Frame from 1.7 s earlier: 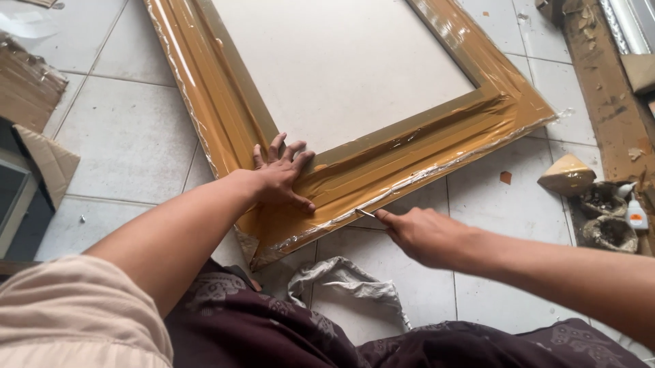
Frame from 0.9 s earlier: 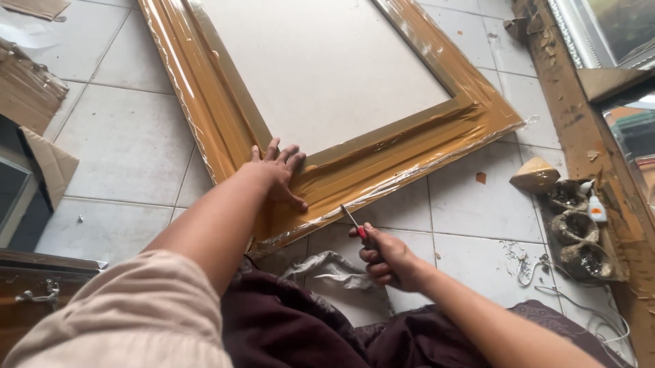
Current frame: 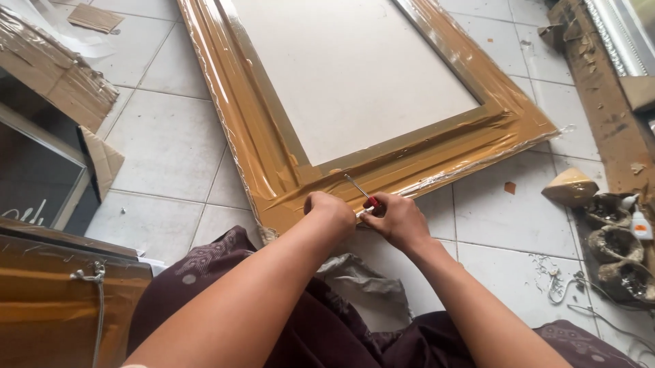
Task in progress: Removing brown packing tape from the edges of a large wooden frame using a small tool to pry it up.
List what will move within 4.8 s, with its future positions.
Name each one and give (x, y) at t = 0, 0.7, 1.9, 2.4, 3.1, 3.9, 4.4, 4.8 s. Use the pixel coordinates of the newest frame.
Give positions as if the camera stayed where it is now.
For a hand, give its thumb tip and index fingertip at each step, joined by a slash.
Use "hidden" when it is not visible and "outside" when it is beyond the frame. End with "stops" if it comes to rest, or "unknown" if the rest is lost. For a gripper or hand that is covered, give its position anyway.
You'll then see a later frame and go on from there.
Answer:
large wooden frame wrapped in brown tape: (336, 59) (336, 59) (336, 59) (336, 59) (336, 59) (348, 69) (348, 63) (365, 63)
screwdriver with red and black handle: (370, 200) (372, 198) (373, 194) (367, 207) (572, 260) (455, 216) (424, 213) (469, 191)
left hand: (333, 223)/(333, 219) (334, 222)/(334, 220) (328, 220)/(330, 220) (333, 220)/(332, 220) (372, 217)/(365, 219) (330, 177)/(337, 160) (341, 184)/(323, 169) (371, 193)/(354, 173)
right hand: (363, 215)/(369, 208) (371, 213)/(370, 207) (362, 202)/(365, 203) (357, 216)/(364, 216) (558, 270)/(566, 278) (432, 218)/(441, 214) (407, 210)/(416, 191) (456, 187)/(463, 165)

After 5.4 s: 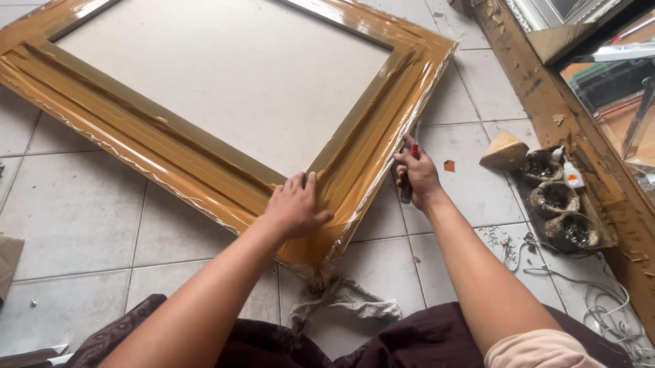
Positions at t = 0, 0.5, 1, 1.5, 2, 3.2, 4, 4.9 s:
screwdriver with red and black handle: (413, 153) (392, 214) (398, 211) (393, 208) (392, 208) (386, 210) (383, 195) (361, 196)
left hand: (333, 214)/(312, 175) (326, 213)/(311, 179) (325, 212)/(310, 178) (322, 215)/(304, 178) (319, 220)/(302, 178) (316, 220)/(301, 175) (323, 210)/(304, 177) (321, 206)/(303, 174)
right hand: (397, 154)/(405, 135) (396, 224)/(392, 218) (401, 214)/(401, 211) (396, 209)/(396, 211) (396, 212)/(396, 213) (380, 208)/(408, 217) (367, 213)/(376, 207) (367, 212)/(360, 201)

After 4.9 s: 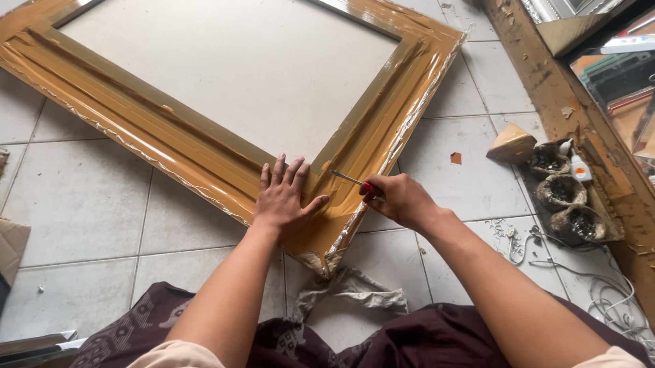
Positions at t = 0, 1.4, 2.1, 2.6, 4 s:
right hand: (373, 204)/(365, 192) (360, 210)/(357, 195) (361, 202)/(357, 190) (364, 206)/(361, 194) (359, 201)/(358, 191)

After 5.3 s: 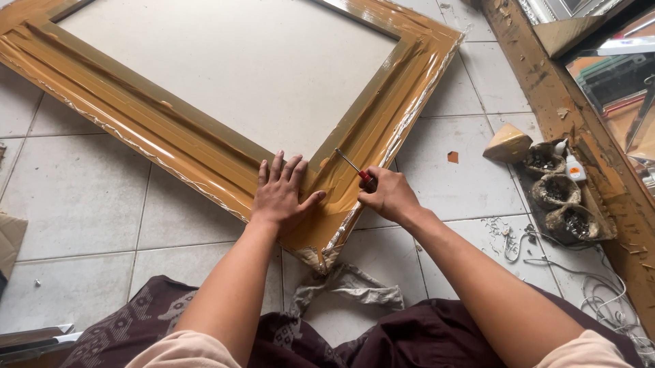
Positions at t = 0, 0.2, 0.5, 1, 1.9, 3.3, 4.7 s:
screwdriver with red and black handle: (364, 177) (357, 180) (353, 181) (441, 148) (417, 195) (366, 219) (345, 198)
left hand: (321, 194)/(305, 164) (321, 194)/(304, 164) (321, 195)/(304, 164) (319, 193)/(303, 162) (316, 195)/(300, 165) (310, 189)/(296, 167) (311, 185)/(298, 165)
right hand: (359, 195)/(361, 188) (354, 200)/(357, 192) (357, 198)/(357, 192) (438, 179)/(447, 167) (408, 200)/(401, 190) (375, 222)/(360, 222) (337, 214)/(345, 213)

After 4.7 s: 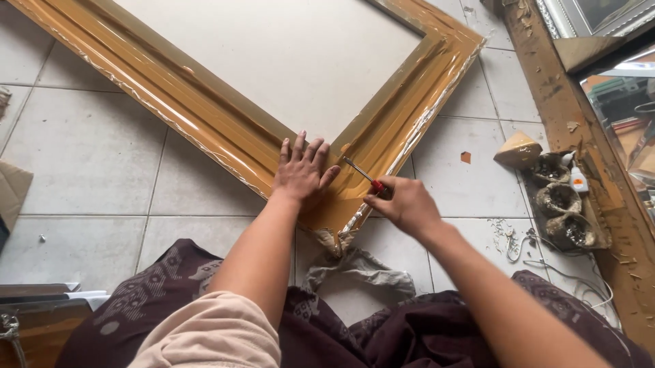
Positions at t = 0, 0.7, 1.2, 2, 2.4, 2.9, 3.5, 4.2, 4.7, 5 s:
large wooden frame wrapped in brown tape: (246, 18) (246, 18) (246, 18) (246, 18) (246, 18) (246, 18) (258, 21) (268, 14) (291, 43) (292, 38)
screwdriver with red and black handle: (376, 185) (359, 197) (361, 197) (359, 195) (450, 160) (547, 229) (389, 206) (378, 216) (464, 213) (478, 210)
left hand: (338, 169)/(325, 148) (337, 171)/(325, 148) (338, 168)/(325, 148) (338, 172)/(326, 147) (340, 170)/(327, 147) (336, 173)/(322, 149) (336, 151)/(322, 142) (337, 129)/(320, 135) (397, 156)/(376, 148) (402, 173)/(386, 140)
right hand: (367, 199)/(373, 199) (356, 211)/(368, 212) (359, 207)/(366, 210) (356, 209)/(371, 212) (443, 184)/(463, 189) (528, 239)/(536, 247) (360, 232)/(393, 209) (366, 255)/(375, 192) (451, 256)/(461, 190) (475, 224)/(490, 207)

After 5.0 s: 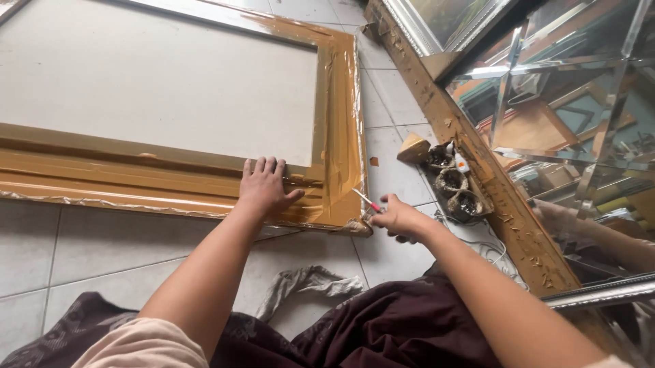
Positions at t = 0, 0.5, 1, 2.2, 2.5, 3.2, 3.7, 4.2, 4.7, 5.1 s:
screwdriver with red and black handle: (376, 208) (380, 223) (381, 218) (368, 231) (355, 232) (358, 224) (394, 176) (374, 187) stops
left hand: (300, 191)/(281, 163) (315, 186)/(297, 162) (316, 193)/(304, 165) (312, 194)/(301, 166) stops
right hand: (373, 220)/(386, 202) (377, 227)/(376, 216) (379, 220)/(377, 212) (357, 230)/(361, 233) (363, 216)/(352, 226) (362, 207)/(360, 221) (380, 174)/(383, 173) (367, 196)/(368, 201) (357, 203)/(361, 204) (362, 200)/(365, 200)

